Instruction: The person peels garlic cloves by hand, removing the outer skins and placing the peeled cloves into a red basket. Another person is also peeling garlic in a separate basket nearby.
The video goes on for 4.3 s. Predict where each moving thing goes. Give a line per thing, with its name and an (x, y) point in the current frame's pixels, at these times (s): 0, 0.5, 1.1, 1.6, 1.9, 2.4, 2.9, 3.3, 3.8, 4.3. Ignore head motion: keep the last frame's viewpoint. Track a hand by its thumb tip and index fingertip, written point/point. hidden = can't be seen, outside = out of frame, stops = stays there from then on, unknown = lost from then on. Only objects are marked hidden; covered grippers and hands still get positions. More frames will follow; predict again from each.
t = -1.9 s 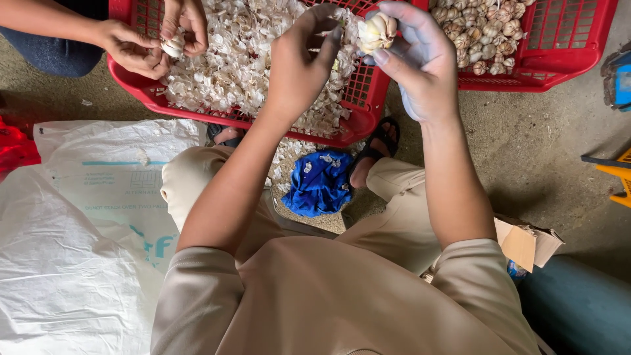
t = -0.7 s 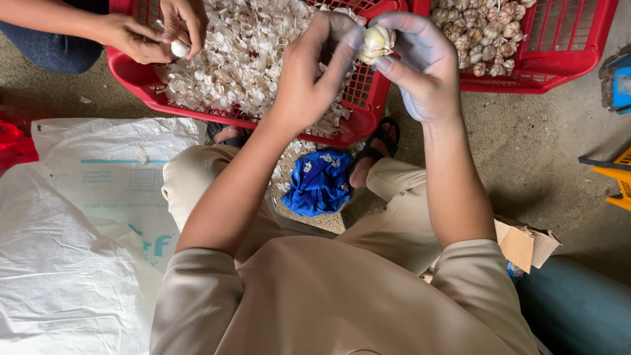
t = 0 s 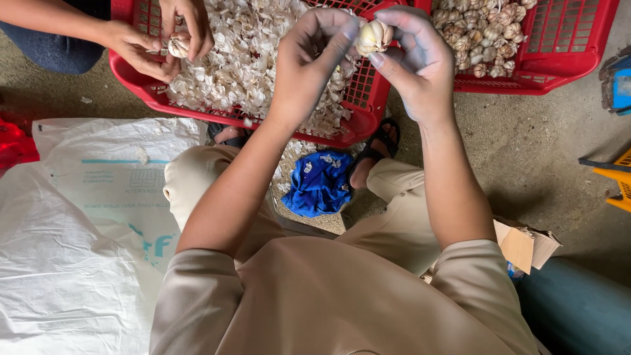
left hand: (351, 31)/(356, 26) (340, 27)/(339, 30) (348, 30)/(354, 23) (358, 30)/(374, 15) (368, 40)/(374, 14) (369, 42)/(383, 21) (373, 45)/(378, 22) (370, 38)/(373, 18) (374, 42)/(370, 27) (365, 35)/(373, 15)
right hand: (373, 56)/(382, 18) (368, 57)/(388, 18) (396, 38)/(390, 19) (377, 58)/(372, 61) (395, 38)/(385, 49) (392, 52)/(388, 64) (388, 52)/(382, 62) (386, 52)/(377, 58) (386, 57)/(379, 66) (412, 36)/(396, 53)

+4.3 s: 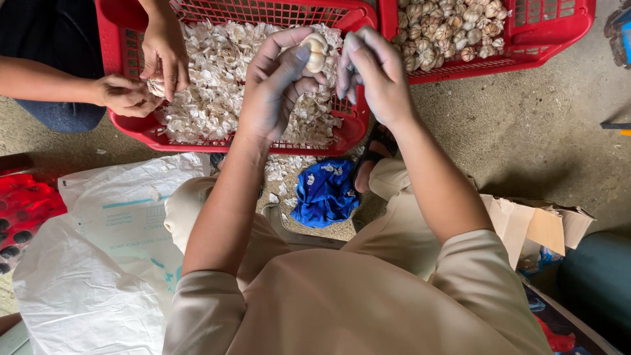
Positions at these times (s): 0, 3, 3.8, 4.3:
left hand: (306, 55)/(312, 35) (247, 49)/(246, 37) (301, 43)/(303, 53) (295, 40)/(299, 68)
right hand: (352, 47)/(343, 64) (287, 92)/(293, 78) (312, 66)/(309, 65) (298, 80)/(299, 99)

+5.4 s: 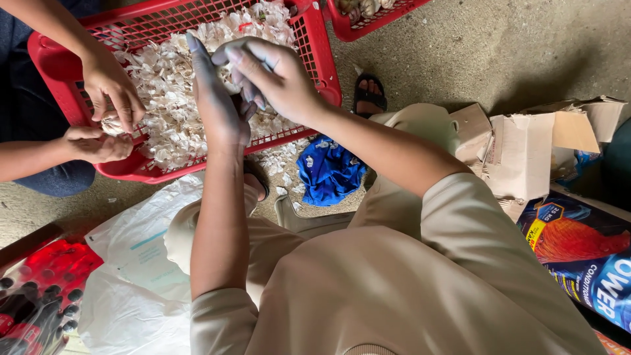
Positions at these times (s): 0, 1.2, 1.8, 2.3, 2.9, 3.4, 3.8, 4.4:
large white garlic bulb: (229, 77) (213, 81) (221, 78) (203, 72) (216, 71) (222, 70) (218, 77) (209, 78)
left hand: (194, 47)/(226, 59) (171, 53)/(228, 71) (189, 49)/(226, 67) (152, 59)/(207, 73) (177, 57)/(214, 67) (195, 58)/(194, 40) (191, 73)/(204, 69) (159, 72)/(215, 62)
right hand: (239, 59)/(240, 76) (225, 82)/(212, 75) (233, 108)/(245, 124) (225, 78)/(219, 58) (235, 70)/(230, 66) (238, 65)/(229, 64) (231, 74)/(226, 70) (243, 47)/(221, 28)

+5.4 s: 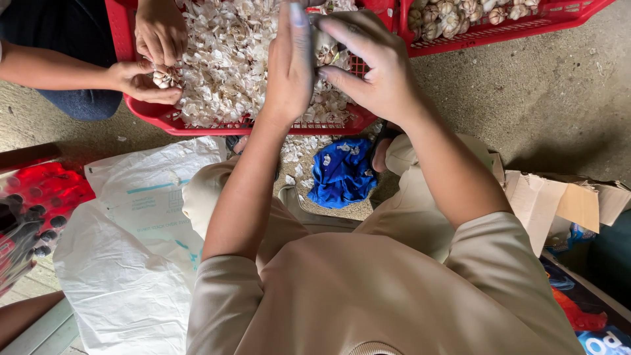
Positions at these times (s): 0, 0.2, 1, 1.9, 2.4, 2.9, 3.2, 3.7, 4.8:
large white garlic bulb: (323, 45) (343, 12) (344, 25) (343, 33) (343, 38) (354, 16) (349, 23) (348, 27) (334, 12)
left hand: (301, 17)/outside (342, 33)/outside (330, 46)/(326, 17) (323, 55)/(330, 42) (296, 27)/(303, 26) (336, 35)/(336, 17) (335, 40)/(338, 23) (332, 44)/(331, 37) (328, 27)/outside
right hand: (322, 66)/(322, 19) (343, 39)/outside (353, 35)/(338, 8) (352, 45)/(336, 21) (342, 62)/(343, 19) (350, 34)/(353, 0) (350, 36)/(342, 5) (348, 41)/(339, 11) (355, 19)/outside

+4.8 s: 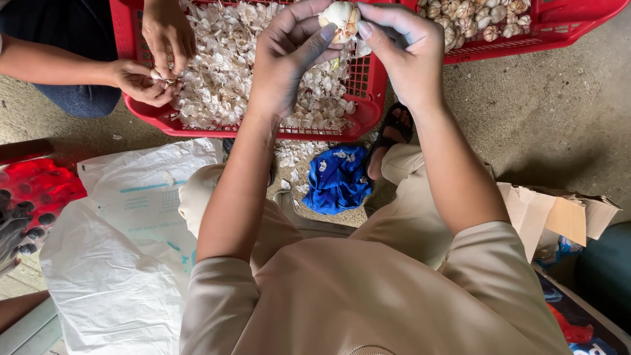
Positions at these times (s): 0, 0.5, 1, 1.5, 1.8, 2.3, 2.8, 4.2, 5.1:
large white garlic bulb: (339, 22) (341, 31) (348, 32) (335, 40) (330, 28) (335, 36) (334, 34) (324, 43) (321, 48)
left hand: (332, 35)/(328, 7) (339, 47)/(328, 24) (342, 51)/(340, 17) (338, 59)/(326, 25) (334, 51)/(325, 19) (337, 55)/(326, 28) (336, 55)/(329, 11) (318, 38)/(322, 15) (316, 37)/(323, 24)
right hand: (359, 29)/(360, 7) (365, 32)/(362, 19) (364, 27)/(358, 28) (366, 19)/(374, 27) (352, 32)/(358, 18) (368, 16)/(374, 13) (366, 31)/(356, 48) (337, 57)/(344, 39) (335, 58)/(331, 56)

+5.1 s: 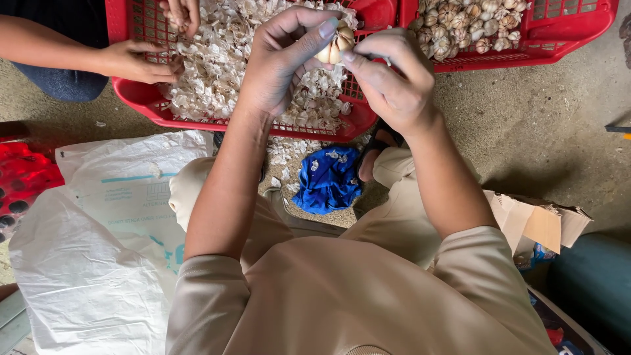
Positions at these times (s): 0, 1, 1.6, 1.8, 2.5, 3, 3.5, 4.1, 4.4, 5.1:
large white garlic bulb: (334, 42) (339, 31) (343, 34) (340, 36) (344, 32) (356, 27) stops
left hand: (330, 31)/(337, 18) (348, 52)/(344, 8) (351, 54)/(337, 8) (350, 54)/(336, 18) (351, 47)/(338, 18) (339, 46)/(348, 4) (344, 36)/(350, 4) (345, 40)/(344, 10) (344, 37)/(350, 5) (343, 37)/(349, 5)
right hand: (348, 54)/(346, 51) (362, 38)/(357, 7) (357, 41)/(358, 25) (359, 37)/(357, 28) (367, 33)/(367, 28) (393, 26)/(386, 12) (372, 37)/(372, 26) (371, 40)/(371, 38) (366, 46)/(374, 40) (375, 41)/(377, 28)

